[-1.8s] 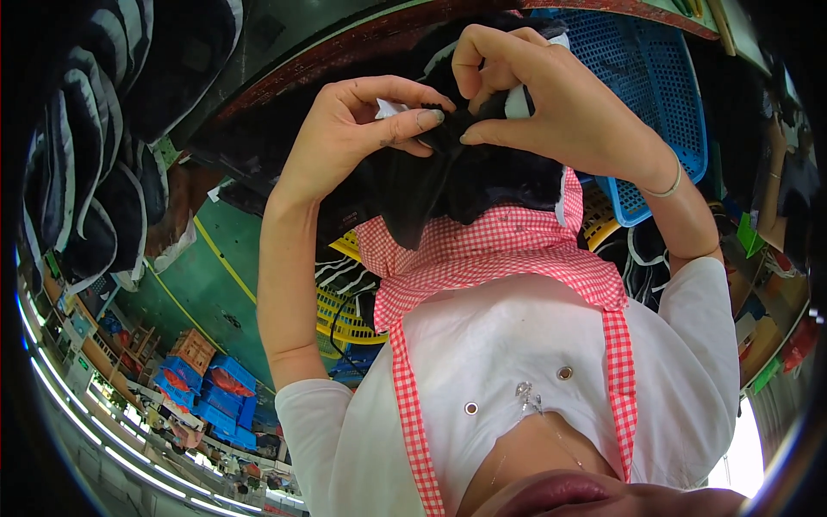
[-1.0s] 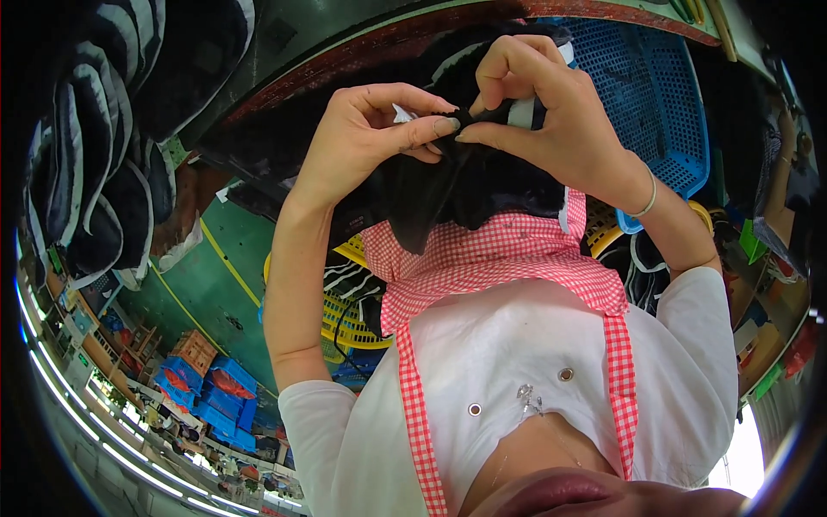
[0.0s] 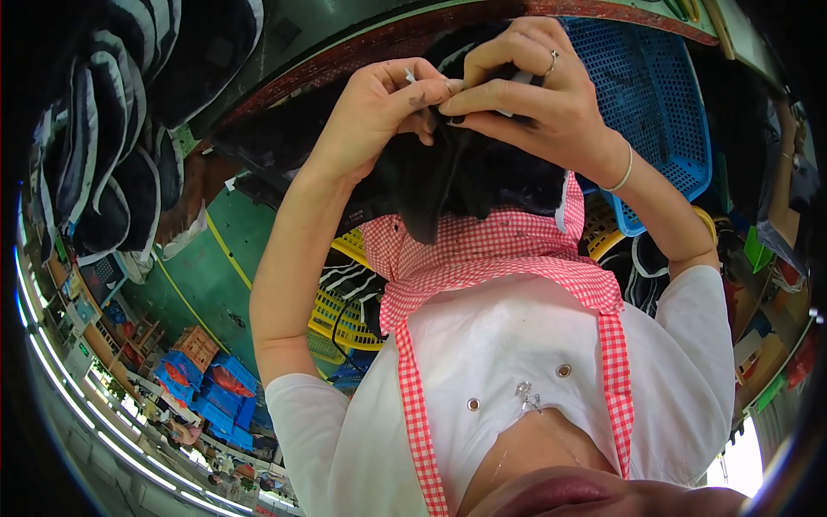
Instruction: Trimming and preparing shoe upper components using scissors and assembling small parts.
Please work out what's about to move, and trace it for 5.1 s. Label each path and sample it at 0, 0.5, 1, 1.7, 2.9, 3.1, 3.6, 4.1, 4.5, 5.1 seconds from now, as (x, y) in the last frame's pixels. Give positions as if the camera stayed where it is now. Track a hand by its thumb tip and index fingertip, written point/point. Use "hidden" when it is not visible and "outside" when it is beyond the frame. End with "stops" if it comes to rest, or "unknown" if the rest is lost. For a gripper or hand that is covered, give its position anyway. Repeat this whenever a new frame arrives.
black leather boot upper with white trim: (446, 145) outside outside (364, 1) outside outside outside outside outside (357, 39)
scissors with green and yellow handles: (682, 9) (682, 9) (682, 9) (682, 9) (682, 9) (682, 9) outside outside outside outside
right hand: (475, 130)/(466, 111) (489, 107)/outside outside (433, 28)/(452, 6) outside outside outside outside (594, 9)/outside (565, 62)/outside

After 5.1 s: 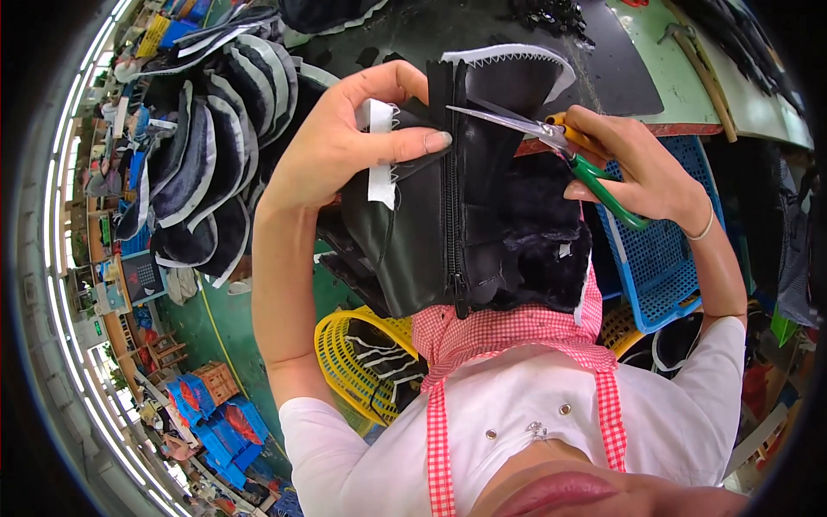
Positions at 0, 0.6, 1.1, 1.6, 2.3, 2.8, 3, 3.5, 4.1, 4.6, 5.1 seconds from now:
black leather boot upper with white trim: (439, 187) (383, 135) (266, 16) (342, 21) (329, 20) (308, 19) (308, 19) hidden hidden hidden hidden
black leather boot upper with white trim: (536, 233) (536, 233) (536, 233) (536, 233) (457, 230) (506, 222) (497, 227) (485, 238) (503, 246) (513, 235) (522, 235)
scissors with green and yellow handles: (562, 145) (649, 82) (664, 66) (662, 88) stops
left hand: (445, 145)/(429, 108) (376, 88)/(324, 29) (333, 54)/(306, 58) outside (393, 230)/(378, 201) (468, 183)/(456, 181) (428, 204)/(419, 202) (434, 224)/(440, 212) (494, 218)/(493, 214) (489, 216)/(486, 212) (490, 210)/(485, 208)
right hand: (568, 191)/(575, 132) (631, 95)/(637, 106) (669, 76)/(673, 59) (534, 186)/(524, 170) (502, 240)/(483, 220) (572, 43)/(575, 29) (565, 30)/(567, 22) (573, 29)/(567, 22) (520, 208)/(515, 197) (557, 205)/(557, 200) (589, 217)/(582, 209)

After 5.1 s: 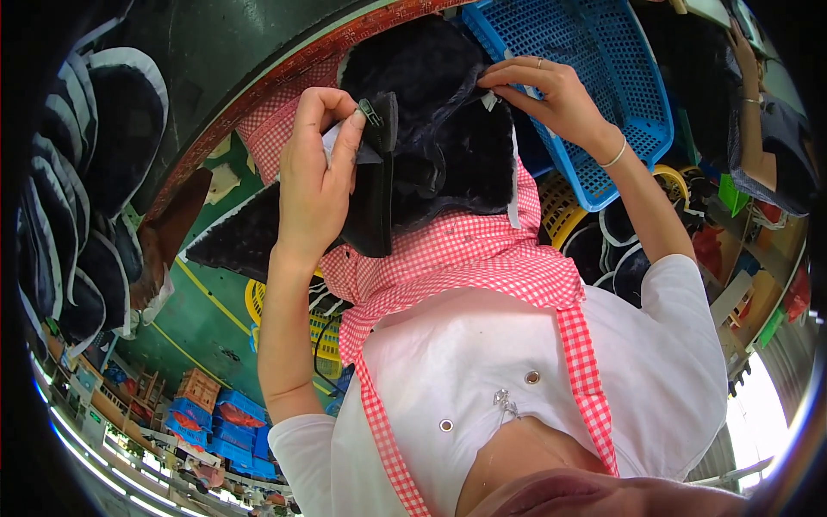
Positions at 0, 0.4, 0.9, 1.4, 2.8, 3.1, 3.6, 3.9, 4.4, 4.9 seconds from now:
black leather boot upper with white trim: (413, 136) (418, 131) (375, 156) (336, 173) (339, 180) (332, 195) (257, 261) hidden hidden (143, 28)
small black zipper slider: (371, 112) (366, 115) (338, 122) (347, 132) hidden (354, 148) (327, 168) (300, 84) outside outside
left hand: (358, 118)/(352, 116) (350, 111)/(344, 111) (330, 123)/(325, 122) (330, 141)/(341, 121) (346, 130)/(357, 130) (338, 113)/(352, 123) (295, 130)/(282, 111) unknown
right hand: (502, 94)/(490, 85) (485, 95)/(480, 87) (439, 137)/(437, 122) (385, 145)/(362, 109) (391, 151)/(372, 128) (376, 150)/(361, 138) (398, 173)/(390, 143) outside outside outside

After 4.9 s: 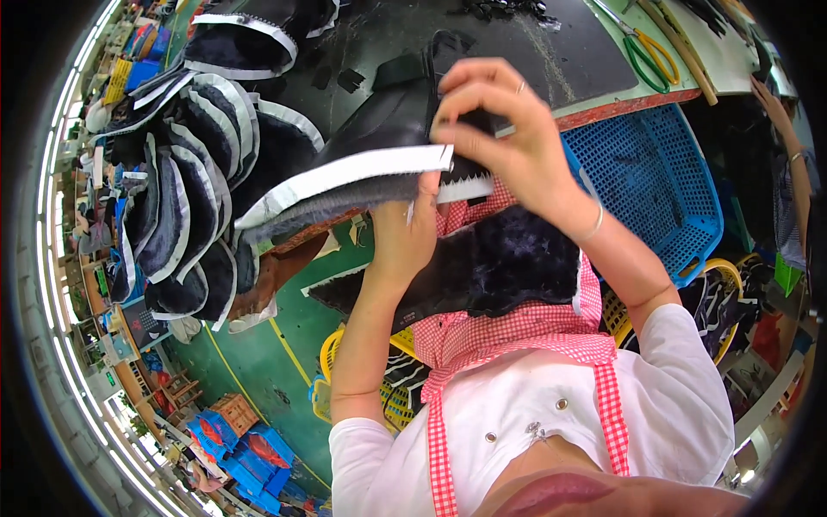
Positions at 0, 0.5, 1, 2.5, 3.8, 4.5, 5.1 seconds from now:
black leather boot upper with white trim: (388, 142) (402, 194) (428, 186) (374, 152) (381, 145) (421, 270) (475, 298)
small black zipper slider: (435, 112) (442, 119) (460, 55) (409, 184) (428, 194) (470, 223) (498, 243)
left hand: (440, 178)/(436, 162) (430, 231)/(415, 178) (466, 221)/(424, 177) (365, 118)/(340, 64) (359, 125)/(315, 69) (430, 347)/(480, 347) (508, 394)/(505, 400)
right hand: (460, 103)/(470, 87) (449, 135)/(475, 59) (471, 78)/(477, 59) (456, 177)/(421, 179) (434, 189)/(435, 178) (459, 342)/(460, 339) (511, 243)/(513, 237)

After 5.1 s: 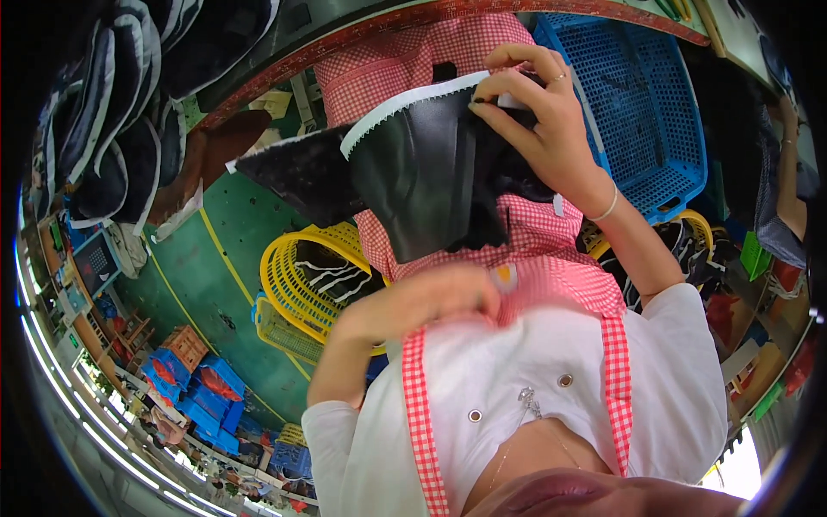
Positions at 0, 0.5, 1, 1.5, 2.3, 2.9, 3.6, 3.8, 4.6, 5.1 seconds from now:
black leather boot upper with white trim: (439, 168) (435, 180) (425, 171) (430, 182) (425, 191) (427, 192) (433, 189) (436, 190) (432, 195) (429, 195)
small black zipper slider: (474, 102) (462, 155) (447, 155) (444, 162) (458, 150) (459, 161) hidden hidden hidden hidden
left hand: (478, 297)/(472, 307) (422, 130)/(441, 100) (424, 121)/(435, 97) (430, 141)/(431, 122) (442, 127)/(440, 136) (440, 138)/(445, 140) (445, 145)/(448, 138) (445, 156)/(452, 141) (442, 169)/(447, 144) (440, 164)/(445, 147)
right hand: (490, 106)/(494, 96) (481, 156)/(474, 142) (470, 156)/(463, 141) (470, 168)/(458, 148) (467, 160)/(464, 139) (467, 169)/(465, 145) (494, 162)/(475, 108) (496, 164)/(475, 113) (483, 164)/(488, 116) (475, 163)/(499, 125)

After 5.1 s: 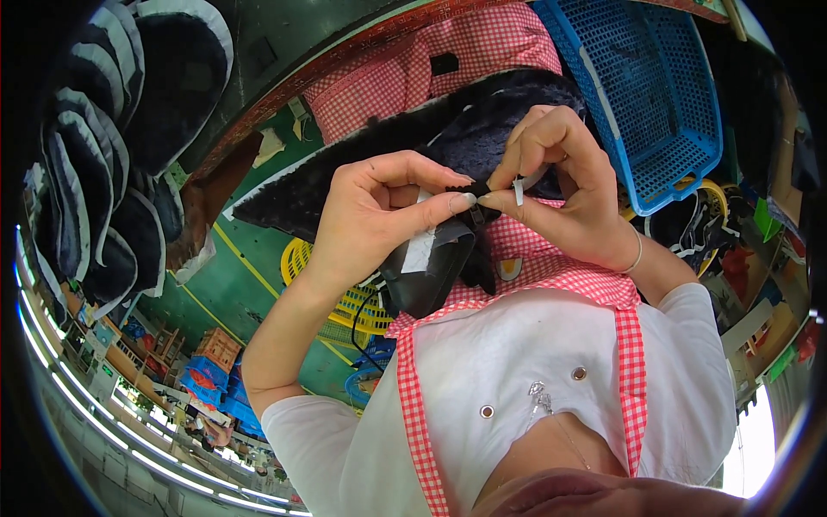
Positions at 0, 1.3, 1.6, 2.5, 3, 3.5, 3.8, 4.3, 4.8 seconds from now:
black leather boot upper with white trim: (452, 242) (450, 241) (450, 242) (438, 228) (430, 234) outside (218, 23) (255, 30) (294, 64)
small black zipper slider: hidden hidden hidden (461, 198) (451, 233) (358, 65) outside outside outside
left hand: (460, 205)/(462, 182) (456, 203)/(460, 182) (457, 203)/(462, 181) (454, 161)/(447, 175) (429, 195)/(447, 153) outside outside (351, 30)/(353, 42) (368, 83)/(343, 40)
right hand: (496, 198)/(521, 161) (490, 198)/(542, 192) (490, 198)/(543, 190) (478, 206)/(470, 193) (481, 229)/(473, 224) (528, 48)/outside outside (352, 12)/outside outside

